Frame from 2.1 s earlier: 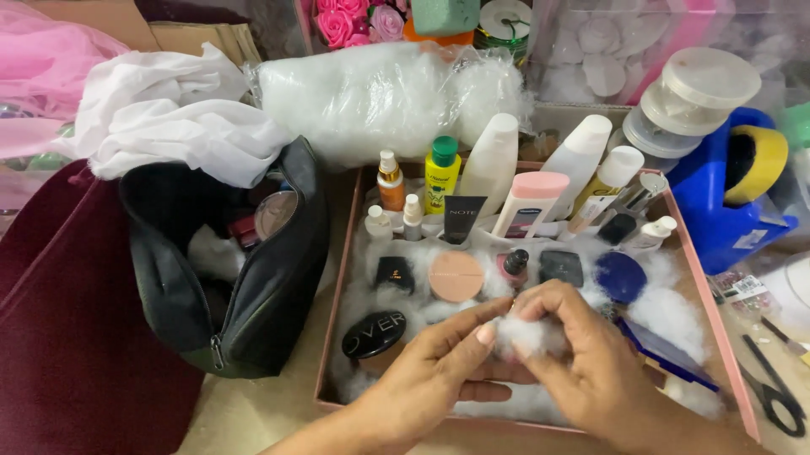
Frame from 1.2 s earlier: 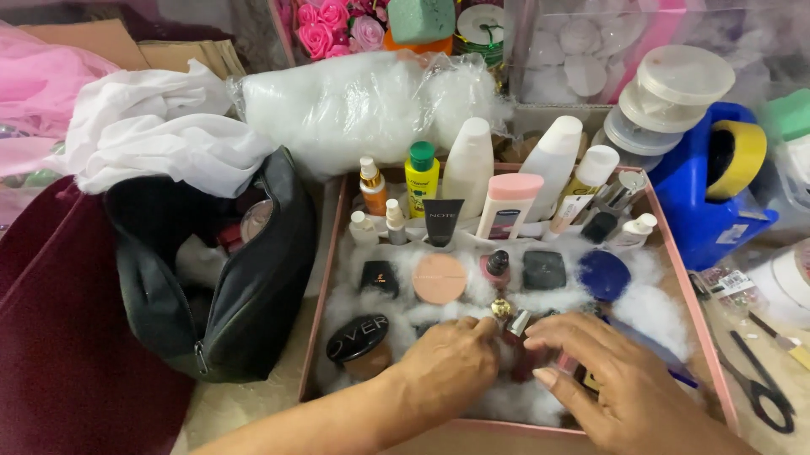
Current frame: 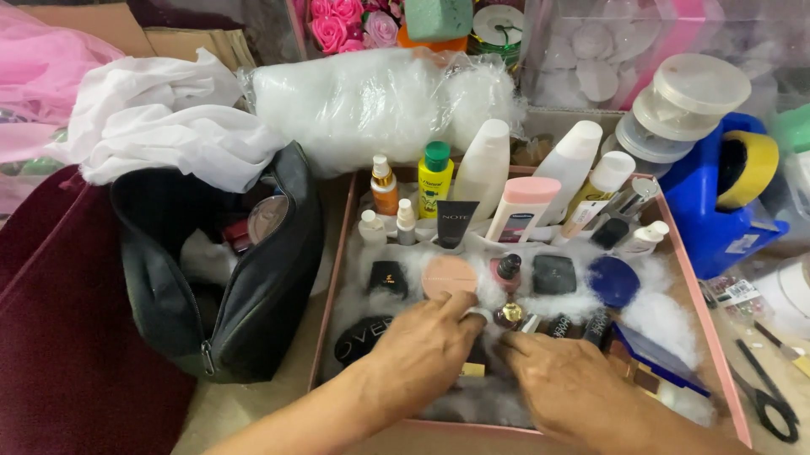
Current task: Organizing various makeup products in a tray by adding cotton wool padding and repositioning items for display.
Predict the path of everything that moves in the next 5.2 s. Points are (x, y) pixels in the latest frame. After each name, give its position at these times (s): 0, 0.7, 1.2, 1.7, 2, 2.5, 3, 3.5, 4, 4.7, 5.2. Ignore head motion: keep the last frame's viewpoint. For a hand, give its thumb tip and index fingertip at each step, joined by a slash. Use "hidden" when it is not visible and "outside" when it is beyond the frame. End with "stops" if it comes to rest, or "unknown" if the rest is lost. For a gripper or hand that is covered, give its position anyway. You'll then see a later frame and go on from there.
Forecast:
small cotton wool ball: (482, 317) hidden hidden hidden hidden (487, 333) stops
left hand: (460, 341)/(469, 337) (469, 340)/(465, 339) (469, 340)/(470, 341) (472, 317)/(479, 312) (471, 327)/(496, 293) (473, 364)/(473, 358) (468, 438)/(484, 416) (462, 417)/(462, 395) (472, 422)/(429, 370) (452, 411)/(413, 369) (425, 394)/(412, 356)
right hand: (521, 374)/(499, 355) (525, 380)/(506, 375) (515, 375)/(505, 371) (539, 377)/(516, 374) (518, 381)/(502, 367) (534, 371)/(503, 357) (517, 391)/(487, 379) (513, 401)/(491, 402) (474, 350)/(454, 322) (442, 353)/(447, 326) (453, 341)/(438, 325)

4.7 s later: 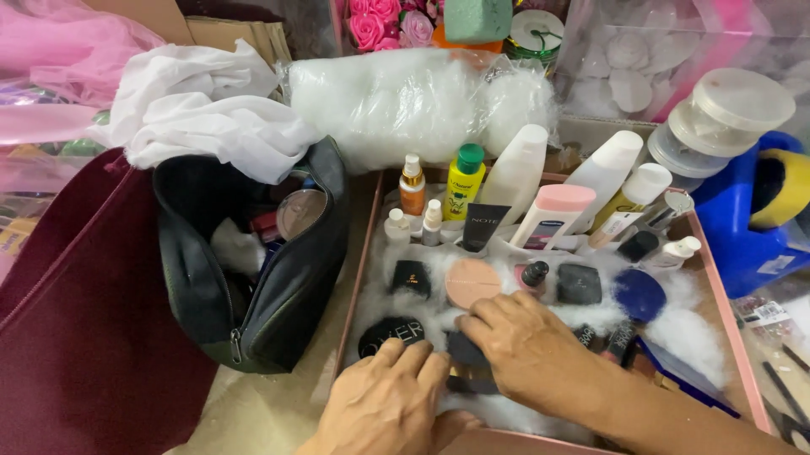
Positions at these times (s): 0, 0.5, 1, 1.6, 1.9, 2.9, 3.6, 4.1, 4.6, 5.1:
left hand: (475, 418)/(437, 373) (447, 399)/(435, 360) (413, 362)/(407, 313) (417, 356)/(388, 328) (390, 317)/(387, 321) (397, 276)/(400, 276) (402, 268)/(399, 272) (464, 319)/(476, 304) outside/(510, 432) (556, 431)/(540, 369)
right hand: (464, 358)/(469, 332) (474, 347)/(459, 330) (455, 352)/(443, 342) (464, 305)/(432, 275) (458, 300)/(446, 281) (528, 329)/(502, 292) (658, 359)/(617, 305) (610, 434)/(586, 403) (577, 453)/outside (578, 453)/(595, 451)

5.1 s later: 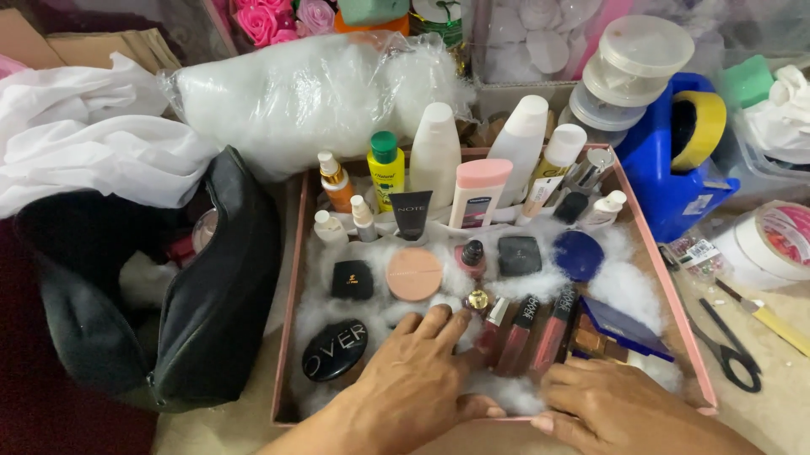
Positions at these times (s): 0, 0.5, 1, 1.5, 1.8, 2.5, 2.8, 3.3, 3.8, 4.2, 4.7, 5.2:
wispy cotton wool tuft: hidden hidden hidden hidden hidden hidden hidden hidden hidden hidden (642, 285) (737, 255)
left hand: (503, 410)/(487, 348) (499, 401)/(457, 354) (486, 372)/(464, 344) (475, 405)/(459, 396) (444, 439)/(446, 425) (431, 424)/(439, 401) (438, 408)/(446, 380) (573, 305)/(561, 298) (595, 277)/(596, 269) (601, 285)/(592, 261) (603, 281)/(608, 279) (608, 285)/(604, 273)
right hand: (534, 423)/(553, 416) (531, 424)/(544, 415) (518, 429)/(504, 402) (536, 415)/(521, 408) (524, 421)/(507, 408) (521, 422)/(520, 402) (649, 381)/(613, 358) (621, 286)/(622, 269) (647, 276)/(633, 270) (639, 295)/(633, 274) (658, 288)/(656, 287) (757, 266)/(742, 250)

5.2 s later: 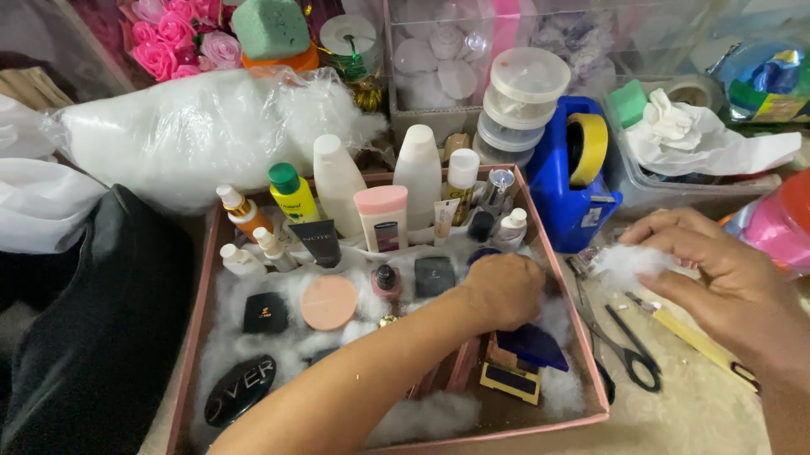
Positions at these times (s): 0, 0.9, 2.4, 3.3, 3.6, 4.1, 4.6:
wispy cotton wool tuft: (629, 265) (555, 387) stops
left hand: (528, 300)/(526, 288) (485, 393)/(502, 393) (496, 429)/(494, 415) outside/(499, 418) (501, 444)/(498, 424) (530, 419)/(538, 398) (532, 444)/(535, 425)
right hand: (639, 277)/(625, 262) (591, 429)/(574, 389) outside/(525, 436) (505, 452)/(520, 434) (508, 452)/(509, 421) (630, 449)/(590, 418) (589, 434)/(575, 403)

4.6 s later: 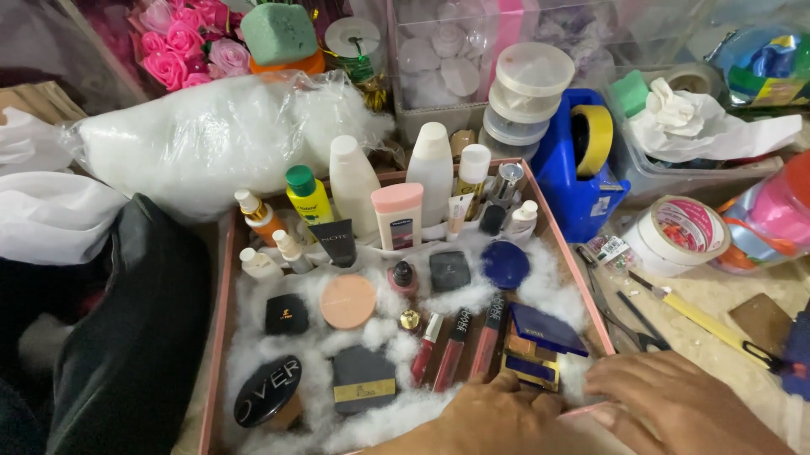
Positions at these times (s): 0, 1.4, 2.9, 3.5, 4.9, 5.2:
left hand: (547, 427)/(549, 409) (599, 427)/(584, 373) (567, 441)/(556, 411) (572, 449)/(574, 406) (548, 446)/(548, 412) (546, 443)/(537, 416)
right hand: (602, 414)/(586, 385) (575, 420)/(576, 363) (558, 412)/(566, 371) (567, 438)/(568, 368) (578, 420)/(588, 419) (560, 445)/(569, 404)

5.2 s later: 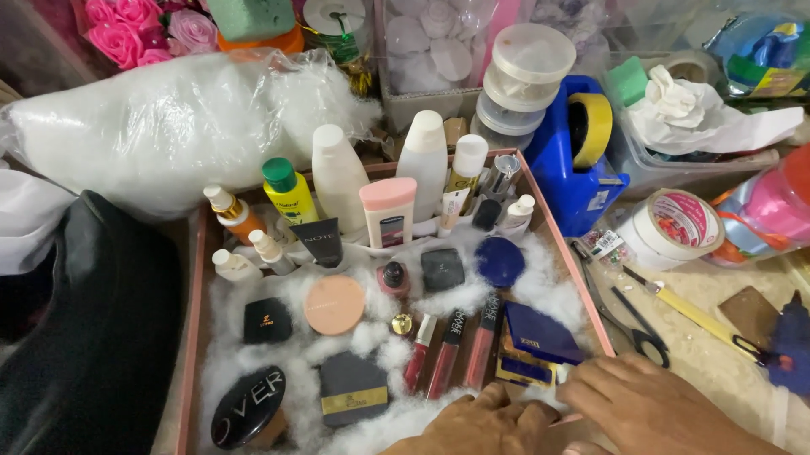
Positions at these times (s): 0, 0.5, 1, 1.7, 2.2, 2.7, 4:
plastic bag of cotton wool: (195, 131) (195, 131) (195, 131) (195, 131) (195, 131) (147, 137) (171, 129)
left hand: outside/(540, 425) (551, 444)/(534, 419) (518, 429)/(519, 391) (462, 432)/(466, 415) (427, 427)/(457, 368) (288, 155)/(252, 83) (336, 102)/(279, 29)
right hand: (560, 450)/(567, 406) (562, 438)/(557, 420) (597, 454)/(589, 401) outside/(577, 402) (453, 244)/(436, 201) (325, 98)/(353, 99) (318, 43)/(312, 39)

